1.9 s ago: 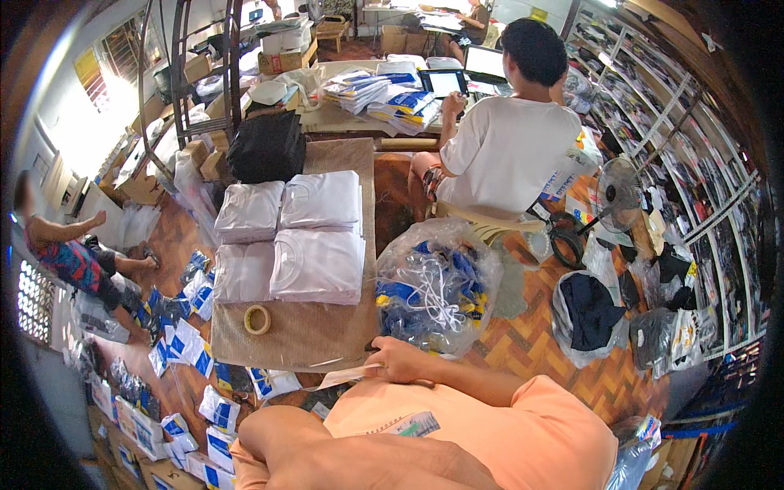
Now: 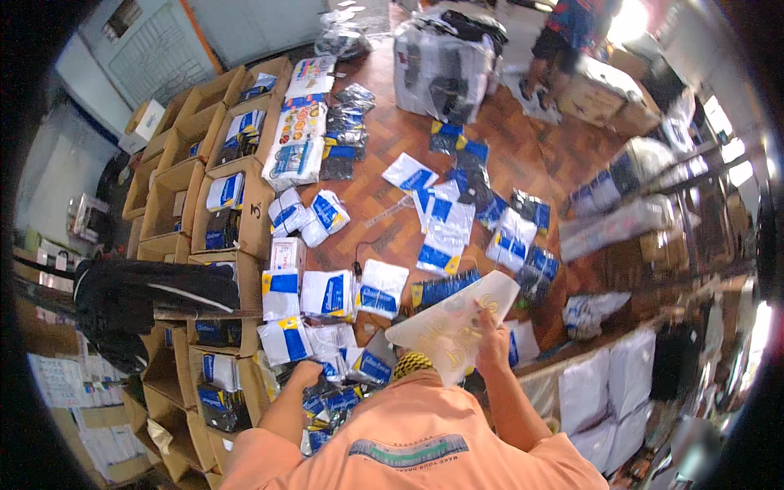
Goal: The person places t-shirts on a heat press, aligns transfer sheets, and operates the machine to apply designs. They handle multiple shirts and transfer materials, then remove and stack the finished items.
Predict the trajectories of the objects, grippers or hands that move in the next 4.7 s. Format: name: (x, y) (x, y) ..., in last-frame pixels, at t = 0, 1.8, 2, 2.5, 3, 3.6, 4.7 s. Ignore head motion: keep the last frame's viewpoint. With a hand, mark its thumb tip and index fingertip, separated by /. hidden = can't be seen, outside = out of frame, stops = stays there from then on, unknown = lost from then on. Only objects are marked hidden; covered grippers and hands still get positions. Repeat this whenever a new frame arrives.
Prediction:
Pickle Girls transfer sheet: (453, 326) outside outside outside outside outside outside
left hand: (319, 369)/(315, 369) outside outside outside outside outside outside
right hand: (486, 311)/(474, 308) outside outside outside outside outside outside

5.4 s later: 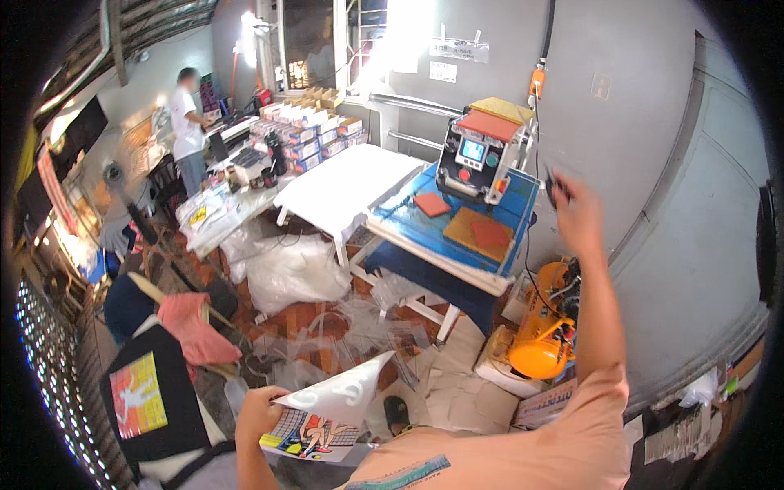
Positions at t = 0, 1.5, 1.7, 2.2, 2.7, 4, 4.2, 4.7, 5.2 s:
Pickle Girls transfer sheet: (326, 413) (362, 186) (353, 174) (356, 176) stops
left hand: (286, 403)/(291, 394) (349, 168)/(348, 173) (342, 163)/(341, 165) (312, 192)/(318, 187) stops
right hand: (556, 187)/(555, 173) (359, 176)/(366, 173) (355, 203)/(363, 199) (357, 209)/(367, 205) stops

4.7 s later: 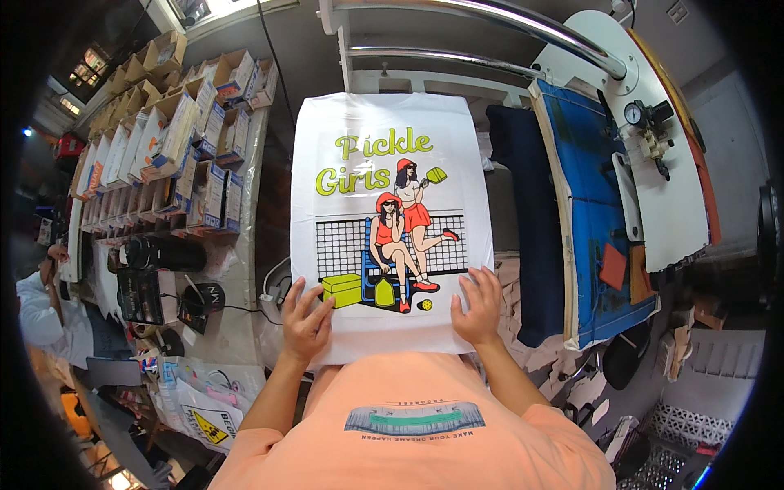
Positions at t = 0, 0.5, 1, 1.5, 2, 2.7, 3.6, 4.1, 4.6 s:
blue and white heat press head: (619, 190) (619, 190) (619, 190) (619, 190) (619, 190) (619, 190) (619, 190) (614, 190) (569, 206)
left hand: (326, 312)/(331, 302) (328, 311)/(332, 300) (327, 311)/(332, 302) (280, 215)/(293, 216) (266, 238)/(264, 214) (283, 272)/(286, 259) (327, 305)/(328, 296) (327, 304)/(327, 296) (326, 295)/(326, 281)
right hand: (458, 298)/(464, 280) (459, 298)/(465, 279) (458, 297)/(464, 279) (492, 210)/(482, 215) (513, 225)/(518, 201) (500, 255)/(501, 242) (473, 294)/(481, 277) (652, 247)/(656, 266) (578, 288)/(613, 272)

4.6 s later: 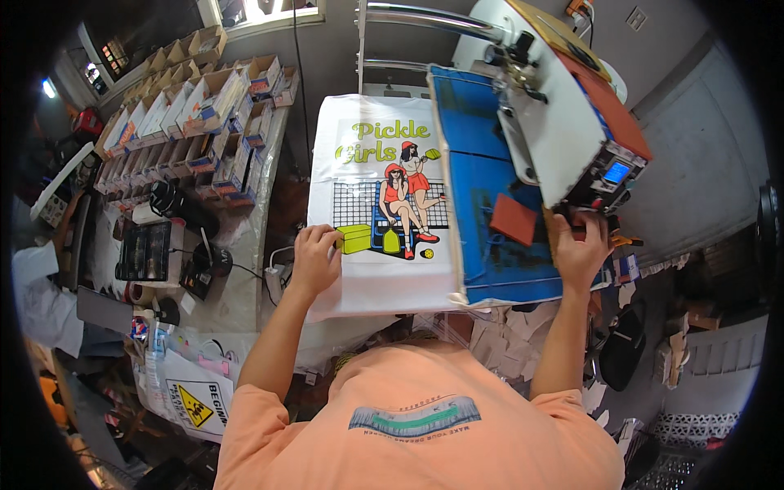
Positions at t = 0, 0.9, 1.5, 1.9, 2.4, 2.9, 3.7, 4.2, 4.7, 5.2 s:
blue and white heat press head: (539, 159) (434, 182) (434, 182) (434, 182) (434, 182) hidden hidden hidden hidden hidden
navy t-shirt with yellow player print: (516, 204) (516, 204) (555, 210) (553, 390) outside outside stops
left hand: (336, 250)/(338, 235) (364, 357)/(364, 353) (525, 296)/(522, 288) outside unknown
right hand: (557, 217)/(584, 203) (529, 227)/(550, 209) (623, 210)/(626, 203) (691, 344)/(687, 315) unknown

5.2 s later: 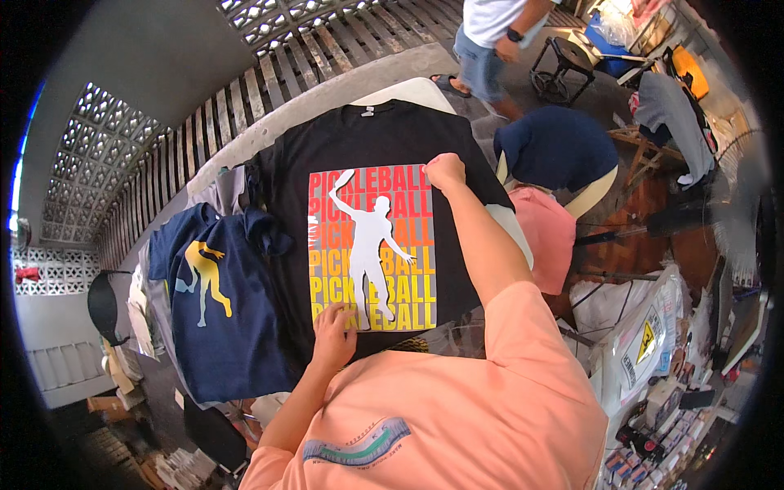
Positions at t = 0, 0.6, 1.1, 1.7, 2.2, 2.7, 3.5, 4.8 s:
clear transfer film: (371, 247) (365, 248) (367, 249) (366, 249) (366, 249) (363, 251) (355, 258) (368, 249)
left hand: (352, 329)/(352, 315) (347, 335)/(347, 321) (347, 335)/(346, 320) (348, 334)/(347, 320) (348, 335)/(347, 321) (348, 335)/(347, 320) (322, 451)/(321, 448) (373, 241)/(377, 246)
right hand: (425, 169)/(431, 167) (425, 166)/(429, 168) (422, 166)/(426, 170) (421, 169)/(425, 170) (427, 171)/(431, 161) (420, 178)/(423, 178) (414, 232)/(417, 225) (418, 179)/(415, 153)

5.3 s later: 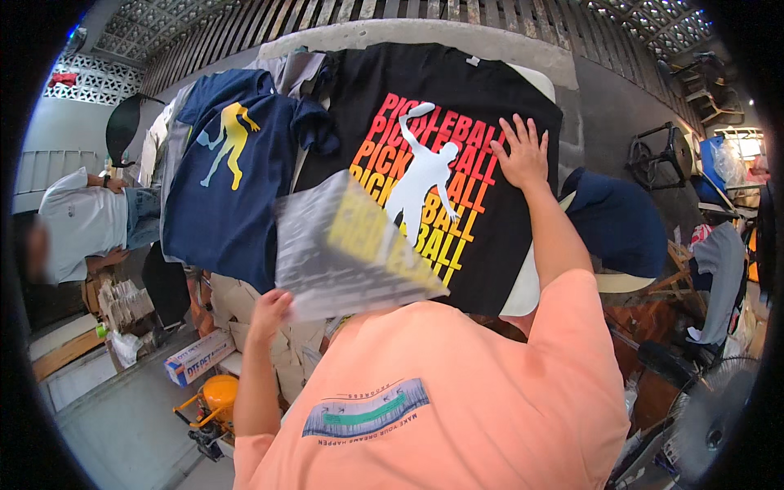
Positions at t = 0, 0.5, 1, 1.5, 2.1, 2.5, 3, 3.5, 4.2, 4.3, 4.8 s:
black pickleball t-shirt: (426, 178) (426, 178) (426, 178) (426, 178) (426, 178) (426, 178) (426, 178) (456, 413) (401, 425) (404, 425) (394, 411)
clear transfer film: (345, 251) (217, 350) (521, 305) (417, 429) hidden hidden hidden hidden hidden hidden hidden
left hand: (289, 295)/(292, 299) (165, 367)/(168, 341) (447, 252)/(457, 241) (463, 228)/(481, 199) (485, 221)/(506, 207) (501, 249)/(519, 238) (505, 292)/(518, 278) (419, 455)/(436, 441) outside/(392, 474) outside/(397, 474) (425, 420)/(429, 419)
right hand: (495, 144)/(505, 120) (454, 162)/(458, 149) (512, 355)/(515, 344) (397, 422)/(402, 418) (460, 365)/(457, 364) (422, 369)/(420, 369) (383, 384)/(381, 382) (392, 437)/(400, 442) (372, 423)/(388, 432) (368, 423)/(381, 431) (343, 448)/(342, 451)

